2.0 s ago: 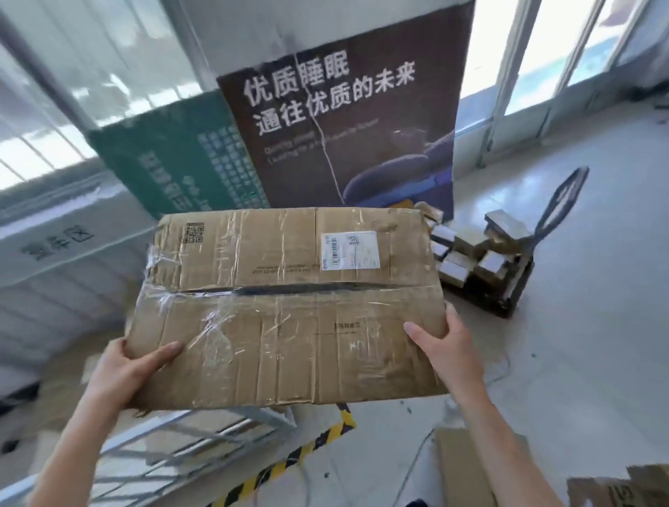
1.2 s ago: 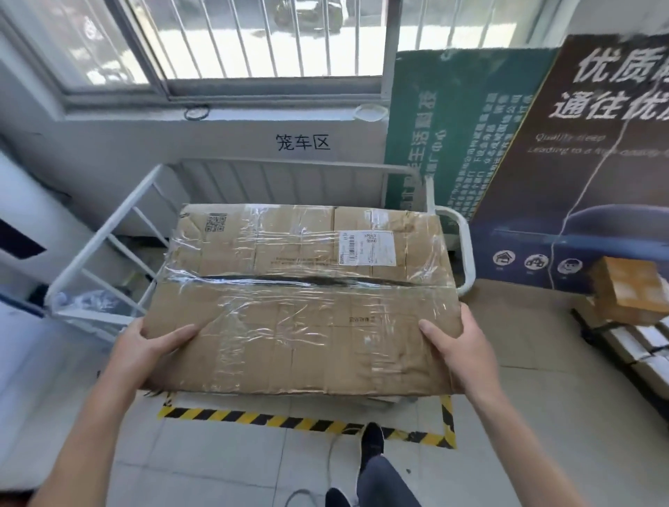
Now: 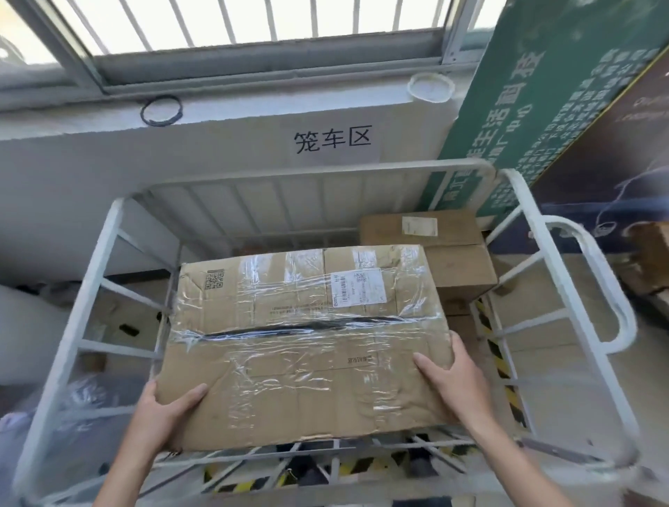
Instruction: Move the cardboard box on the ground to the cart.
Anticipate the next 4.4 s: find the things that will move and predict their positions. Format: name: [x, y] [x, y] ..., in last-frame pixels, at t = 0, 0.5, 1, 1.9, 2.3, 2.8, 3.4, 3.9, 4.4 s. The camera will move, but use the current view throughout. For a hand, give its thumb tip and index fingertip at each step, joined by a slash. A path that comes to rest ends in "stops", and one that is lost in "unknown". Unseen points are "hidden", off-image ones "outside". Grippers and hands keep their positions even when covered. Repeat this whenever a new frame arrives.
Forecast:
large cardboard box covered in clear tape: [305, 343] [265, 355] [261, 366] [274, 371] [272, 372] [271, 374] [271, 374] [271, 374] hidden
left hand: [208, 390]/[177, 377] [194, 378]/[177, 377] [210, 388]/[191, 391] [227, 402]/[205, 399] [225, 403]/[208, 399] [264, 396]/[250, 388] [392, 392]/[386, 353] outside outside
right hand: [414, 352]/[446, 331] [339, 371]/[374, 363] [319, 372]/[346, 364] [329, 390]/[352, 373] [339, 388]/[352, 369] [343, 392]/[353, 368] [446, 404]/[466, 375] outside outside

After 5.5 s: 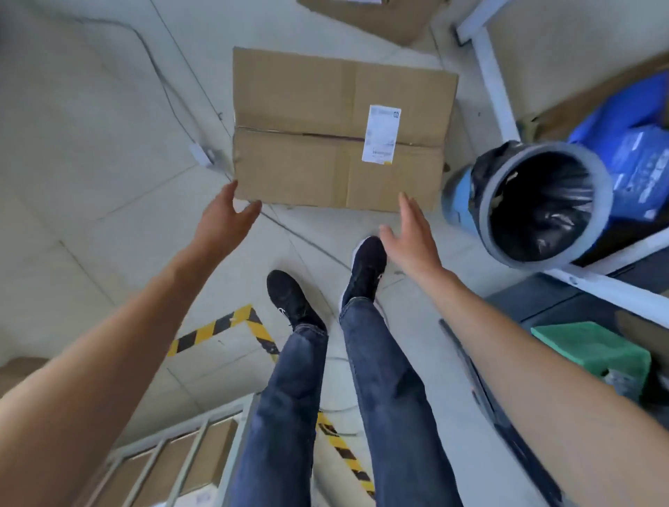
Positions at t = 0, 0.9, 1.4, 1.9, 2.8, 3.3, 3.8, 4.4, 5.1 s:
large plain cardboard box with white label: [343, 131] [326, 168] [200, 135] hidden outside outside outside outside outside
left hand: [259, 204]/[234, 183] [239, 206]/[204, 199] outside unknown
right hand: [386, 225]/[406, 194] [416, 194]/[449, 180] [640, 159]/outside unknown

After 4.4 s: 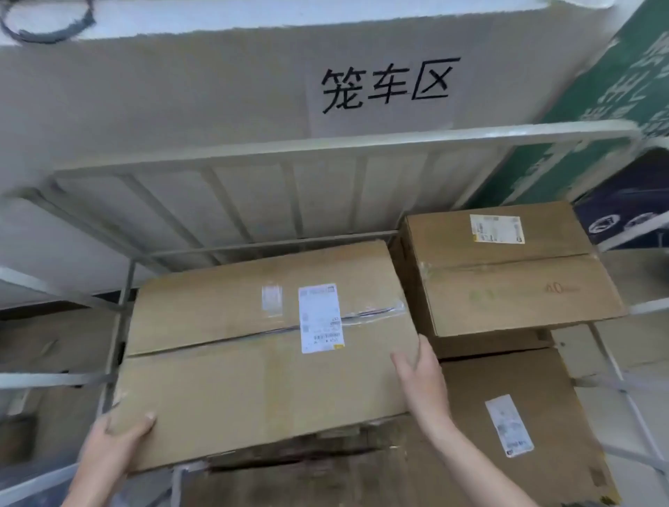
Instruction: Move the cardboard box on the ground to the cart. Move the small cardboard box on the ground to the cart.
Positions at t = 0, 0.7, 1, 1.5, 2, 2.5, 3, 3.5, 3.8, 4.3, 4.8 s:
large plain cardboard box with white label: [267, 350] [298, 312] [311, 307] [307, 303] stops
left hand: [159, 417]/[132, 415] [243, 349]/[196, 347] [257, 345]/[216, 344] [276, 365]/[241, 345] outside/[338, 441] unknown
right hand: [394, 353]/[415, 333] [352, 370]/[350, 331] [371, 359]/[370, 324] [384, 370]/[378, 337] outside/[480, 438] unknown

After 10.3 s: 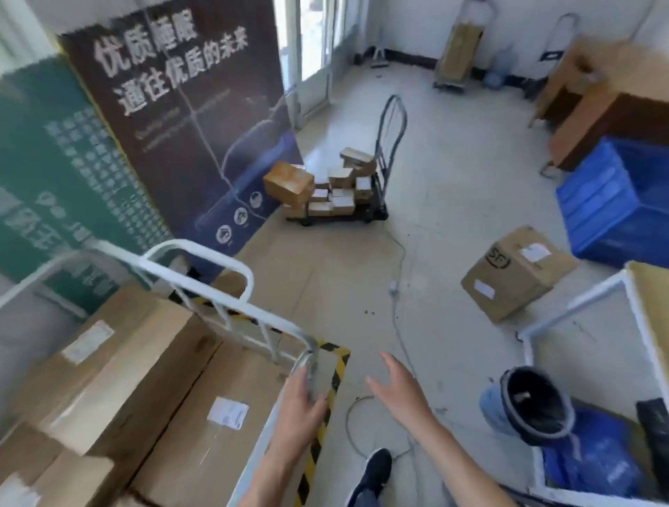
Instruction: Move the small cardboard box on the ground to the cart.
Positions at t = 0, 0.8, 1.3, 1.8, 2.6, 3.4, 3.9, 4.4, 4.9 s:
small cardboard box with shipping label and QR code: [528, 261] [528, 261] [528, 261] [528, 261] [525, 263] [522, 325] [473, 418] outside outside
left hand: [327, 391]/[311, 362] [488, 256]/[487, 244] [537, 216]/[538, 212] [532, 222]/[534, 216] [524, 241]/[512, 240] [547, 280]/[555, 288] [551, 378]/[558, 412] outside outside
right hand: [368, 376]/[380, 348] [536, 282]/[546, 284] [572, 239]/[585, 244] [580, 251]/[590, 255] [546, 268]/[552, 284] [517, 317]/[500, 344] [452, 376]/[417, 383] [388, 484]/[350, 474] outside

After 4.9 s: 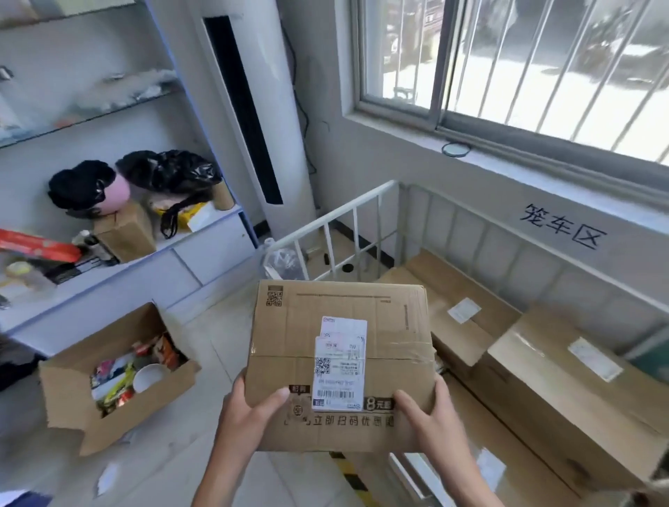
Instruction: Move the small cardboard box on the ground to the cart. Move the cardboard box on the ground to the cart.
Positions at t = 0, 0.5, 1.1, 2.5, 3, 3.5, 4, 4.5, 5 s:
small cardboard box with shipping label and QR code: [341, 364] [383, 275] [383, 316] hidden hidden hidden hidden hidden hidden
left hand: [289, 391]/[271, 371] [350, 263]/[343, 262] [360, 304]/[352, 298] outside unknown
right hand: [398, 392]/[415, 370] [409, 296]/[425, 294] [395, 332]/[419, 346] outside unknown

